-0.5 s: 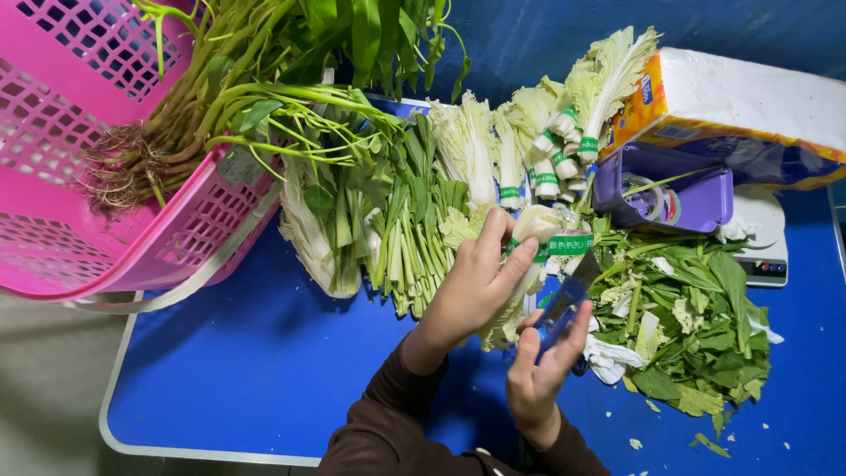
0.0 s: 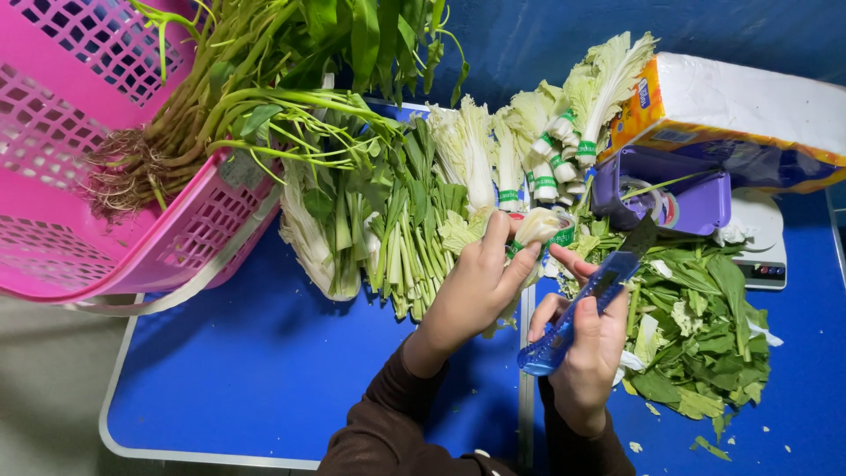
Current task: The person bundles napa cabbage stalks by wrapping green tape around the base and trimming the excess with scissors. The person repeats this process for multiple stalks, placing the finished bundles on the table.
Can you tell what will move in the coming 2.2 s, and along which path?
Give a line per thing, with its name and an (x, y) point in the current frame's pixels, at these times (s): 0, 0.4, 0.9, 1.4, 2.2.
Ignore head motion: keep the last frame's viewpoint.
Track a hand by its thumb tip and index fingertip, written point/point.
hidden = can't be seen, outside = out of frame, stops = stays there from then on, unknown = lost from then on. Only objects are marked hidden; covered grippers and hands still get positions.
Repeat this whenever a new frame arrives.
napa cabbage stalk: (521, 259) (516, 257) (495, 253) (519, 269) (507, 144)
green tape roll: (555, 230) (554, 230) (535, 226) (506, 240) (432, 183)
blue utility knife: (590, 296) (605, 302) (508, 345) (493, 351) (493, 351)
left hand: (535, 249)/(525, 240) (521, 247)/(508, 241) (499, 244)/(492, 240) (532, 293)/(536, 247) (457, 237)/(444, 200)
right hand: (586, 299)/(574, 267) (606, 291)/(596, 275) (519, 322)/(521, 296) (538, 304)/(534, 258) (509, 189)/(501, 178)

